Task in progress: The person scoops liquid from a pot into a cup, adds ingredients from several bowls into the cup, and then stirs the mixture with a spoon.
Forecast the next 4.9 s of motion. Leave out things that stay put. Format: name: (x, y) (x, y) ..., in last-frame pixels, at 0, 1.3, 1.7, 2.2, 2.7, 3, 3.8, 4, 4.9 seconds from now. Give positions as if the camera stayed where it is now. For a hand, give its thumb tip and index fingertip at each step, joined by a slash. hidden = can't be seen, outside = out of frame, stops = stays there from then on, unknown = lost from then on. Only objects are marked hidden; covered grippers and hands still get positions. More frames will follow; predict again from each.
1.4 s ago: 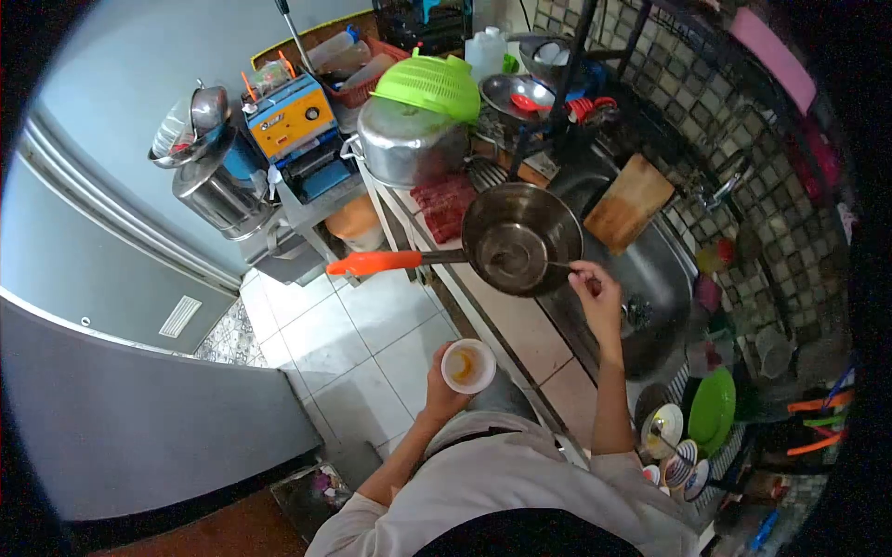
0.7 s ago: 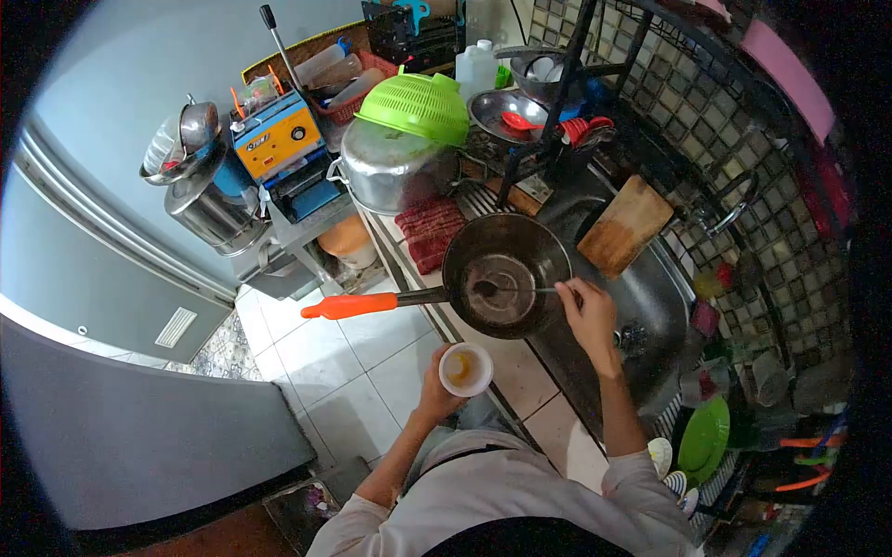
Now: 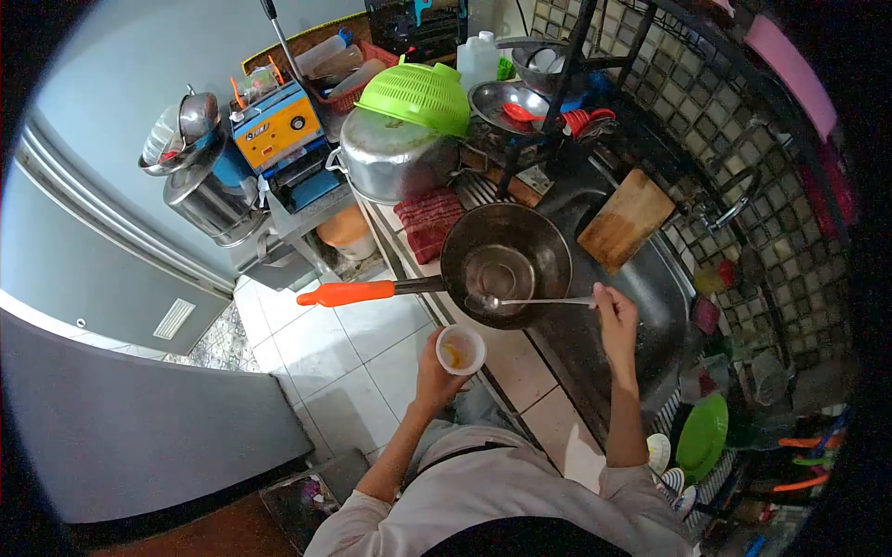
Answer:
white plastic cup: (460, 350) (462, 353) (466, 354) (466, 353) (465, 352) (470, 354) (468, 371) (469, 379) (499, 372)
long metal spoon: (538, 301) (534, 297) (527, 327) (544, 313) (533, 302) (532, 322) (493, 384) (487, 392) (509, 386)
left hand: (476, 367)/(447, 328) (475, 370)/(448, 332) (480, 367)/(454, 331) (480, 374)/(455, 333) (477, 370)/(453, 333) (484, 372)/(460, 333) (484, 384)/(455, 347) (487, 390)/(457, 353) (502, 381)/(489, 354)
right hand: (598, 286)/(592, 305) (593, 281)/(587, 300) (584, 307)/(589, 313) (608, 308)/(610, 312) (589, 283)/(585, 300) (599, 301)/(599, 313) (503, 395)/(509, 387) (484, 408)/(492, 397) (508, 384)/(511, 380)

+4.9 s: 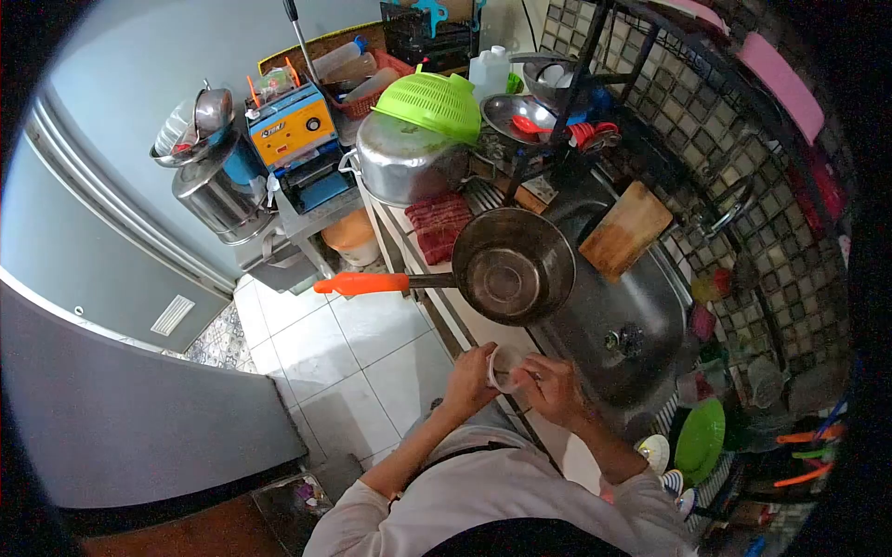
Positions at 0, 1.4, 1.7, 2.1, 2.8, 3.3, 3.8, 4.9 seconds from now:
white plastic cup: (505, 369) (517, 357) (518, 358) (515, 357) (526, 368) (541, 391) (551, 398) (547, 399)
long metal spoon: (519, 376) (536, 358) (537, 357) (527, 357) (552, 364) (575, 390) (583, 406) (580, 404)
left hand: (507, 378)/(495, 351) (521, 369)/(508, 336) (521, 368)/(508, 335) (517, 373)/(508, 334) (530, 383)/(524, 342) (541, 402)/(544, 364) (546, 406)/(554, 371) (535, 408)/(552, 371)
right hand: (517, 373)/(520, 372) (532, 358)/(534, 357) (541, 355)/(542, 356) (531, 350)/(530, 349) (558, 361)/(556, 363) (578, 386)/(574, 392) (588, 407)/(586, 404) (592, 405)/(581, 411)

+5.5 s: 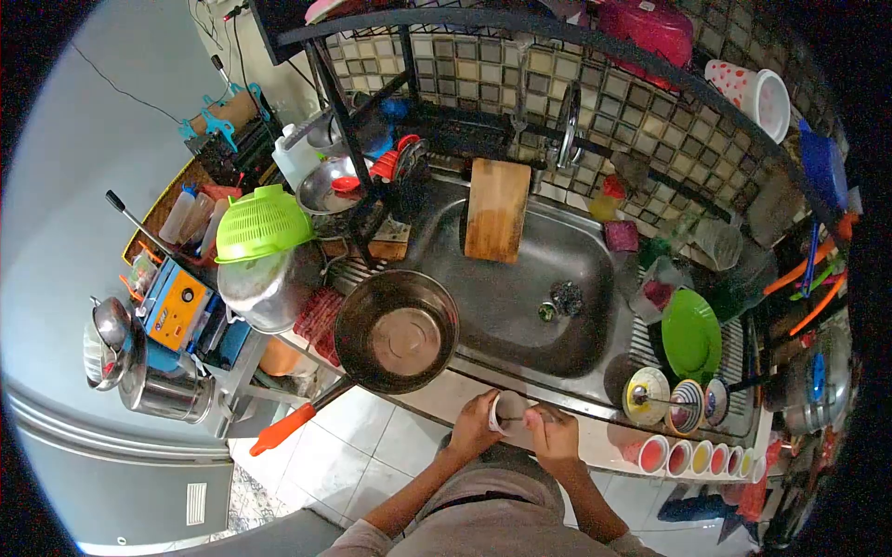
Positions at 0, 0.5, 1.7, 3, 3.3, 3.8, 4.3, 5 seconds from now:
white plastic cup: (507, 414) (507, 410) (509, 408) (475, 412) (481, 418) (489, 413) stops
long metal spoon: (524, 419) (526, 406) (527, 409) (485, 434) (494, 431) (500, 420) stops
left hand: (506, 429)/(495, 389) (508, 423)/(497, 387) (511, 423)/(499, 389) (490, 424)/(465, 391) (489, 427)/(468, 395) (491, 428)/(478, 390) stops
right hand: (532, 412)/(529, 420) (533, 402)/(532, 406) (535, 399)/(536, 409) (488, 448)/(492, 440) (494, 436)/(495, 433) (503, 419)/(501, 418) (502, 412)/(502, 414) (499, 408)/(502, 414)

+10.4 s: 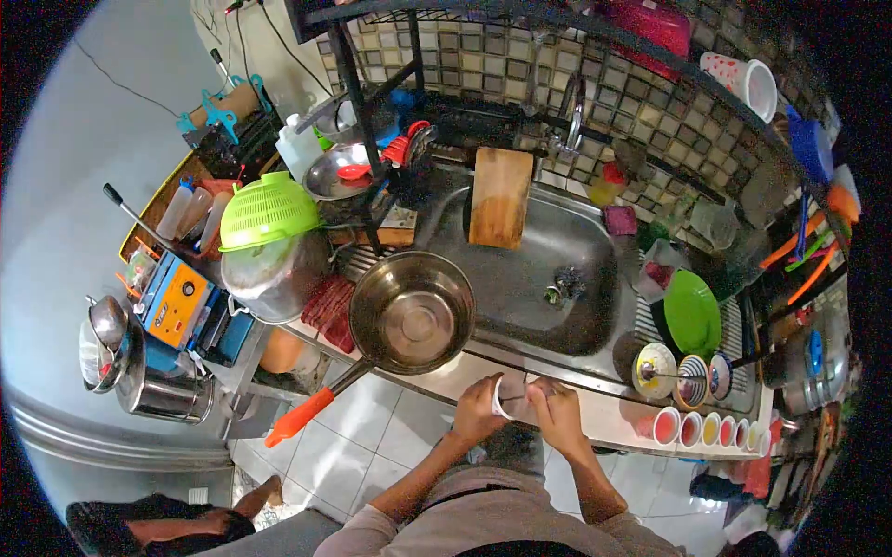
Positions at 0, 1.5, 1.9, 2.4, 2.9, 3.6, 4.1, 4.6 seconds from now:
white plastic cup: (509, 397) (526, 393) (525, 392) (526, 392) (527, 392) (527, 390) (526, 378) (523, 373)
long metal spoon: (525, 395) (547, 395) (545, 393) (546, 388) (547, 392) (546, 384) (540, 359) (542, 356)
left hand: (511, 408)/(501, 372) (529, 408)/(517, 371) (530, 409)/(516, 370) (533, 407)/(517, 373) (530, 406)/(519, 370) (530, 405)/(519, 369) (526, 396)/(518, 359) (525, 393)/(516, 356)
right hand: (536, 388)/(531, 394) (557, 391)/(552, 397) (552, 385)/(549, 393) (554, 382)/(551, 391) (555, 384)/(551, 392) (553, 374)/(551, 383) (542, 351)/(544, 360) (552, 343)/(551, 356)

